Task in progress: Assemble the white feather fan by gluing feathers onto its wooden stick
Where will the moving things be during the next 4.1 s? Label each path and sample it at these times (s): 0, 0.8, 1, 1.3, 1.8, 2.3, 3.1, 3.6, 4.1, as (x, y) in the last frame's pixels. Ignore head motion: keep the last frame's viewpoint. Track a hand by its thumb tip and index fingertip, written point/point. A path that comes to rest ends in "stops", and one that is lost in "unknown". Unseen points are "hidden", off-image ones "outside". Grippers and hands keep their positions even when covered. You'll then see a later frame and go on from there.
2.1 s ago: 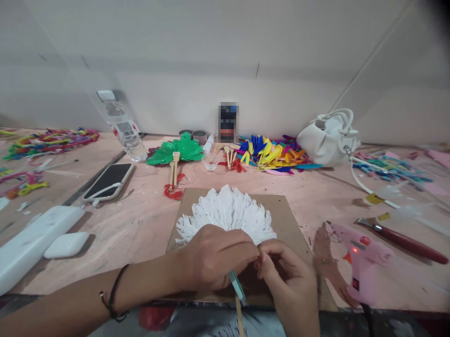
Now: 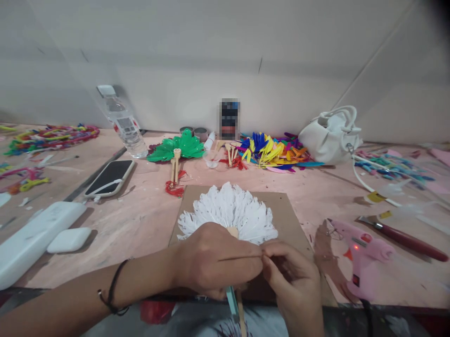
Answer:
teal metal tweezers: (233, 302) (230, 280) (229, 277) (231, 281) (231, 282) (237, 285) (237, 274) (243, 255) (264, 250)
left hand: (249, 276)/(246, 277) (251, 253)/(259, 258) (250, 253)/(259, 257) (251, 257)/(261, 260) (254, 258)/(261, 261) (259, 264)/(267, 268) (261, 262)/(263, 262) (249, 258)/(258, 247) (258, 248)/(264, 245)
right hand: (262, 256)/(261, 264) (263, 257)/(261, 271) (264, 257)/(262, 269) (267, 259)/(268, 273) (264, 259)/(262, 272) (266, 259)/(264, 267) (264, 256)/(260, 258) (269, 254)/(265, 256) (277, 251)/(270, 259)

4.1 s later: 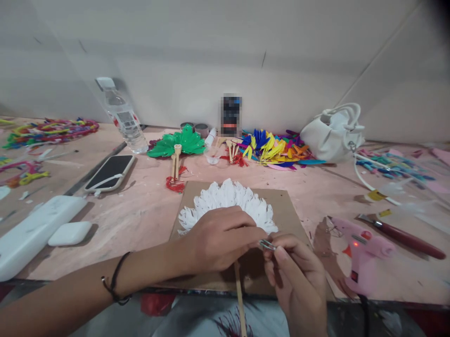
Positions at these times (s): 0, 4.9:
teal metal tweezers: (265, 245) (248, 256)

